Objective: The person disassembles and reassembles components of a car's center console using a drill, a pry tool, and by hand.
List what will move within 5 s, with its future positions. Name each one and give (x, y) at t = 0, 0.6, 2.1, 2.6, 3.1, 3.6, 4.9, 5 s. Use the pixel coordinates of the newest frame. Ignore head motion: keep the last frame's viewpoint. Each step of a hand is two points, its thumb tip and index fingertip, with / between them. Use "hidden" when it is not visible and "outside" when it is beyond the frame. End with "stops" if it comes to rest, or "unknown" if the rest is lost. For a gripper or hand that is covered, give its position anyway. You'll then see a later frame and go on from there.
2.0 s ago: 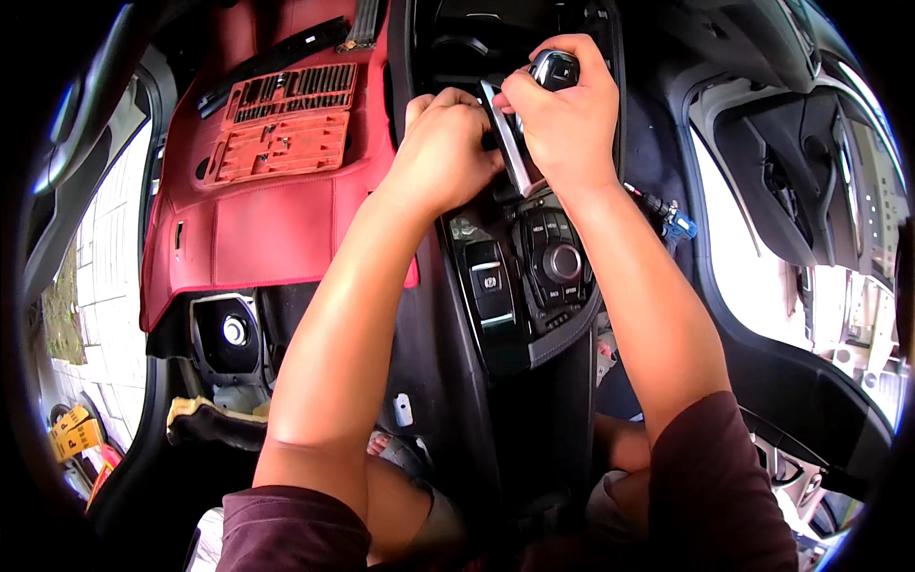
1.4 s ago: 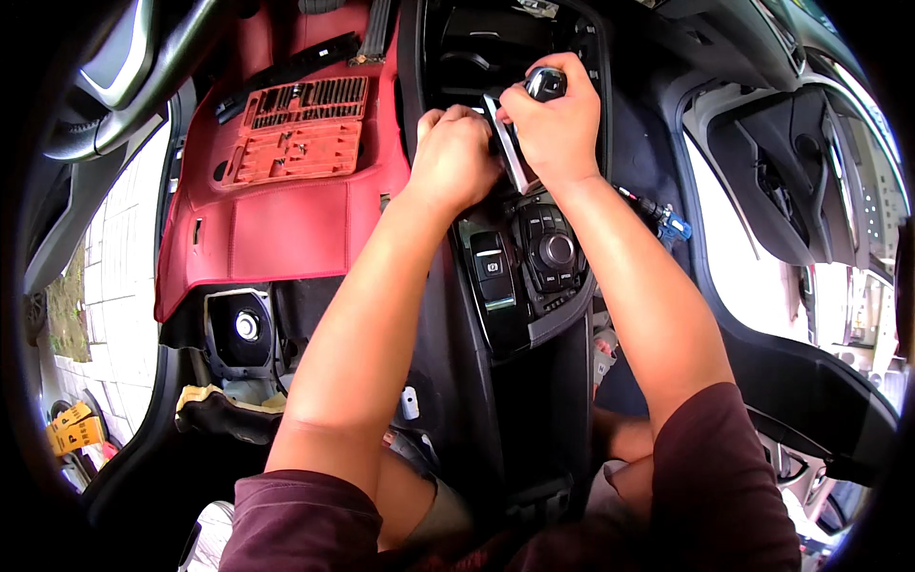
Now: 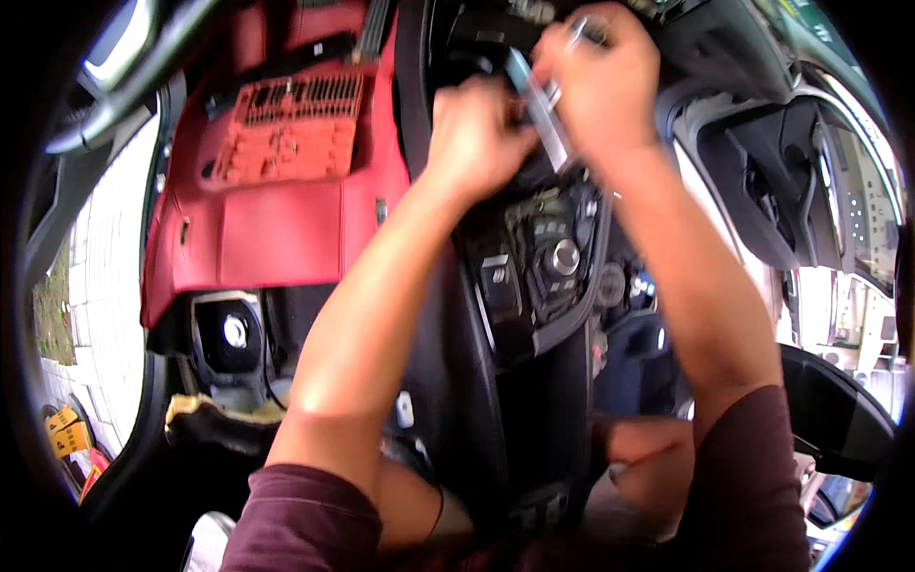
black and chrome gear shifter assembly: (543, 106) (569, 107) (613, 159) (578, 115) (556, 101) (564, 112) (550, 98) (547, 98)
left hand: (523, 141)/(511, 120) (504, 112)/(508, 88) (552, 176)/(584, 98) (539, 160)/(532, 92) (529, 131)/(525, 82) (523, 141)/(526, 78) (520, 104)/(518, 82) (515, 107)/(517, 82)
right hand: (533, 43)/(546, 48) (578, 42)/(582, 41) (660, 124)/(656, 127) (609, 51)/(607, 53) (549, 137)/(559, 61) (540, 180)/(563, 89) (559, 139)/(558, 110) (569, 119)/(548, 106)

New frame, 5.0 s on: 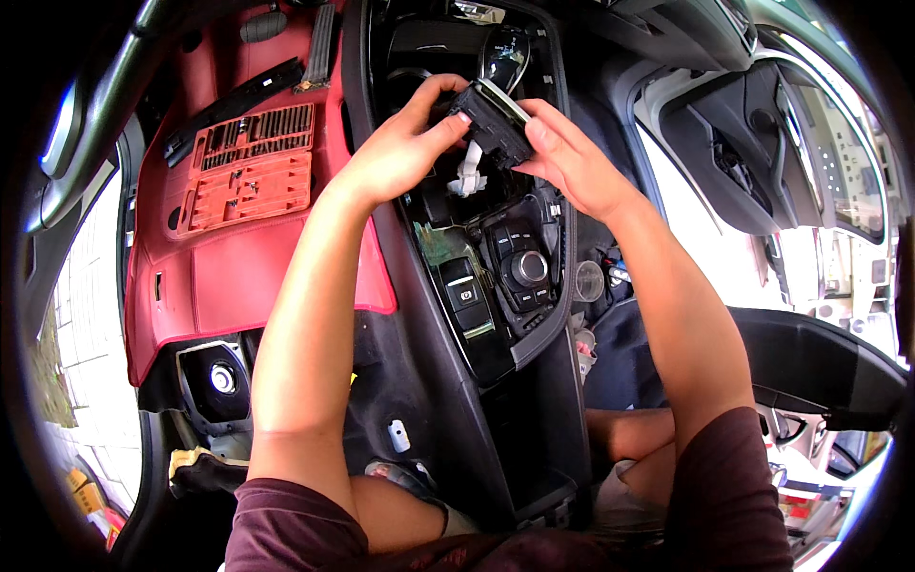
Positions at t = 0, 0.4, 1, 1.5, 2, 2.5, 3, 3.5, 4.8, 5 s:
black and chrome gear shifter assembly: (497, 103) (488, 109) (488, 107) (501, 110) (494, 120) (451, 110) (440, 125) (432, 125) (475, 125) (475, 125)
left hand: (465, 117)/(465, 90) (458, 111)/(465, 83) (471, 124)/(461, 84) (478, 129)/(460, 97) (455, 114)/(452, 68) (414, 87)/(408, 86) (390, 103)/(377, 109) (409, 188)/(404, 174) (405, 198)/(402, 185) (445, 272)/(423, 214)
right hand: (521, 122)/(499, 111) (498, 143)/(494, 123) (499, 125)/(485, 113) (488, 171)/(497, 126) (508, 178)/(501, 102) (516, 129)/(516, 104) (536, 130)/(530, 118) (486, 191)/(481, 176) (544, 131)/(540, 117) (554, 122)/(551, 104)

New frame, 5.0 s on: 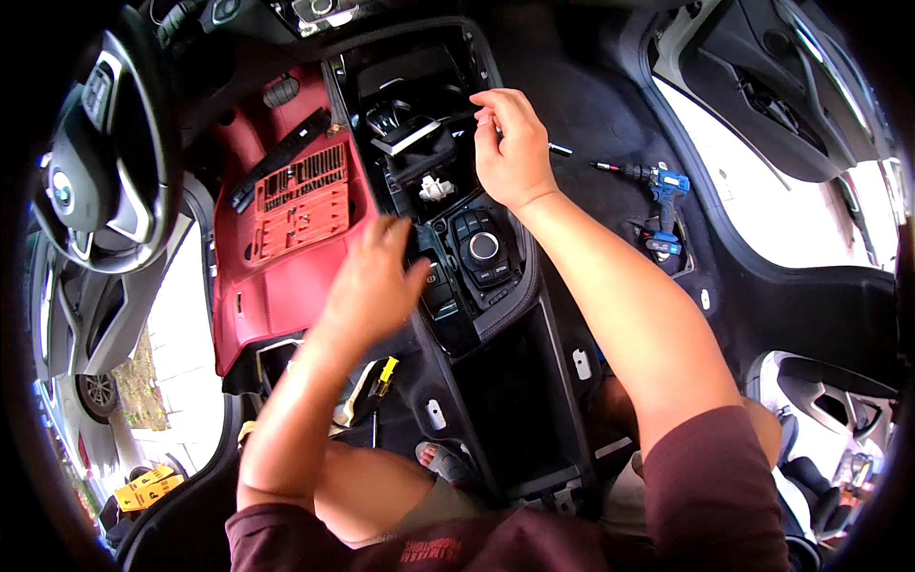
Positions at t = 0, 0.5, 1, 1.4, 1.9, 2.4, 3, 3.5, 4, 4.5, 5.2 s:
blue cordless drill: (665, 192) (665, 192) (665, 192) (665, 192) (665, 192) (665, 192) (670, 203) (711, 180) (726, 188) (646, 232) (488, 171)
left hand: (423, 263)/(402, 221) (480, 340)/(425, 300) (475, 345)/(419, 305) (473, 344)/(416, 306) (477, 346)/(416, 305) (466, 341)/(464, 309) (468, 344)/(464, 314) (488, 343)/(480, 312) (500, 343)/(490, 309) (490, 356)/(488, 316) (480, 358)/(419, 262)
right hand: (485, 114)/(475, 100) (626, 260)/(626, 247) (633, 285)/(633, 276) (609, 260)/(601, 242) (625, 264)/(622, 256) (651, 268)/(674, 259) (653, 236)/(663, 237) (699, 217)/(701, 211) (777, 217)/(735, 193) (717, 295)/(701, 261) (582, 220)/(572, 183)

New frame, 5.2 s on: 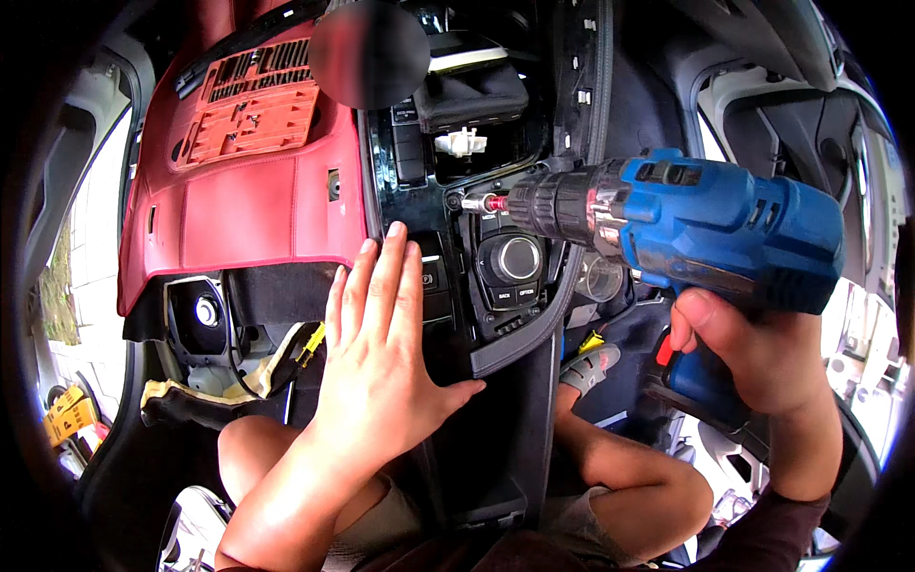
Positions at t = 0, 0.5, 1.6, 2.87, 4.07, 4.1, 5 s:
blue cordless drill: (708, 250) (696, 229) (715, 234) (692, 243) (649, 365) (626, 368) (626, 368)
blue-handled pry tool: (559, 329) (559, 329) (559, 329) (559, 329) (559, 329) (559, 329) (583, 319)
left hand: (456, 382)/(410, 243) (460, 382)/(410, 243) (430, 202)/(412, 166) (455, 183)/(435, 170) (441, 321)/(454, 291) (405, 329)/(415, 297) (437, 356)/(388, 296)
right hand: (687, 304)/(682, 241) (690, 291)/(680, 226) (638, 226)/(657, 245) (687, 324)/(711, 317) (611, 352)/(615, 311) (608, 354)/(610, 314) (576, 333)/(581, 312)

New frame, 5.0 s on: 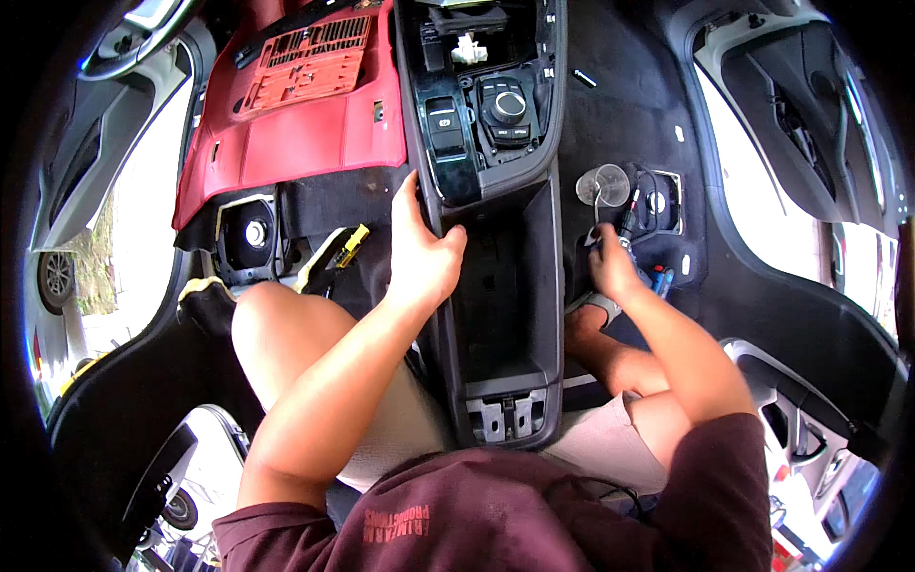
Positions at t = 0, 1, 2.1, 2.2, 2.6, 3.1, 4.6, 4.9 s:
blue-handled pry tool: (598, 232) (482, 260) (519, 235) (517, 244) (520, 245) (511, 236) (639, 252) (571, 268)
black plastic console trim panel: (500, 200) (500, 200) (500, 200) (500, 200) (500, 200) (500, 200) (508, 265) (524, 286)
left hand: (455, 224)/(415, 172) (456, 206)/(435, 158) (456, 205)/(443, 160) (454, 205)/(440, 159) (452, 203)/(437, 158) (451, 204)/(435, 160) (472, 288)/(464, 270) (472, 313)/(486, 296)
right hand: (593, 248)/(596, 227) (474, 274)/(473, 250) (515, 253)/(529, 264) (512, 257)/(523, 263) (513, 265)/(517, 250) (503, 253)/(513, 237) (624, 280)/(628, 277) (541, 306)/(543, 241)

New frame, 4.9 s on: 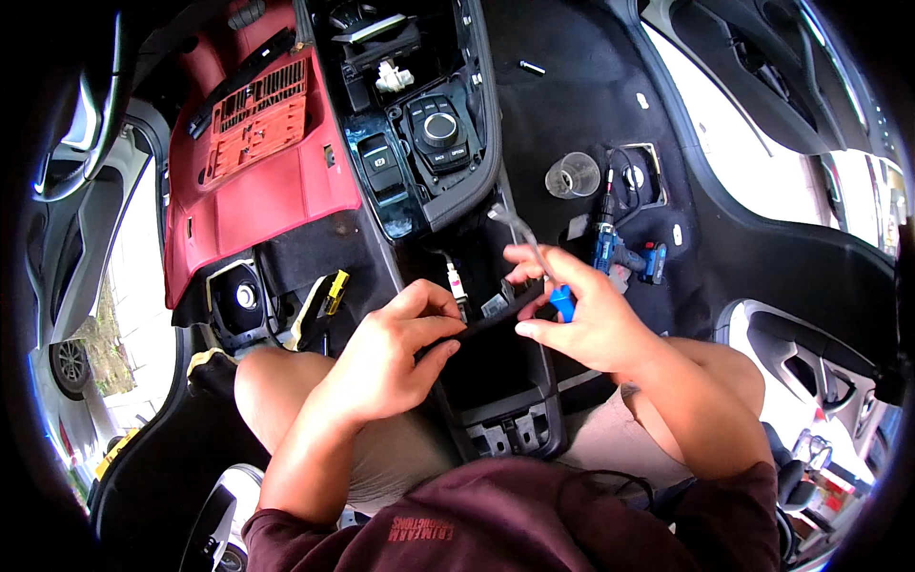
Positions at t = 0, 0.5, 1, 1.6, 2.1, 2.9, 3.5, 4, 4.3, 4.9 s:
blue-handled pry tool: (548, 277) (588, 269) (601, 243) (563, 252) (588, 288) (581, 293) (581, 296) (635, 272) (657, 278) (662, 361)
black plastic console trim panel: (495, 312) (507, 314) (562, 230) (523, 205) (561, 225) (556, 233) (560, 230) (628, 197) (639, 205) (617, 328)
white connector on black cable: (455, 280) (472, 275) (518, 229) (488, 218) (511, 241) (512, 243) (513, 242) (497, 236) (490, 254) (466, 267)
left hand: (450, 347)/(460, 328) (428, 306)/(442, 272) (524, 364)/(561, 311) (485, 271)/(477, 222) (504, 255)/(504, 231) (509, 254)/(512, 240) (510, 250)/(513, 242) (502, 243)/(502, 234) (486, 279)/(492, 245) (549, 446)/(550, 384)
right hand: (519, 327)/(509, 259) (553, 320)/(536, 278) (592, 209)/(572, 204) (499, 235)/(536, 171) (542, 224)/(540, 237) (536, 222)/(540, 250) (542, 232)/(543, 246) (632, 183)/(606, 211) (673, 189)/(612, 204) (601, 409)/(664, 270)

